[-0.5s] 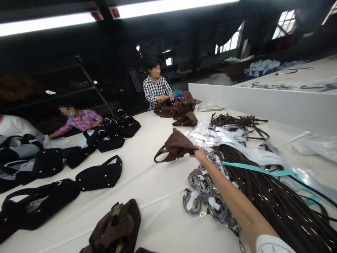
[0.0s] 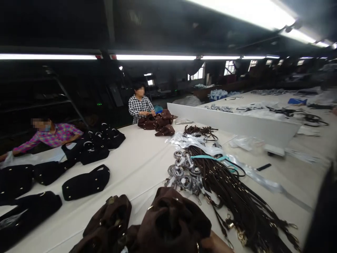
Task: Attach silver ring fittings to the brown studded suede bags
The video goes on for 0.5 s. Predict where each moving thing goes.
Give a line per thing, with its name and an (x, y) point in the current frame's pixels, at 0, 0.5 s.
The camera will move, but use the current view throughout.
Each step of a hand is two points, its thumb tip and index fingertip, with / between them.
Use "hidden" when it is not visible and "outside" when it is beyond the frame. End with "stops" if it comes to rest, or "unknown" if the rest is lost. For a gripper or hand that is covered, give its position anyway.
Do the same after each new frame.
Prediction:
right hand: (197, 245)/(186, 217) outside

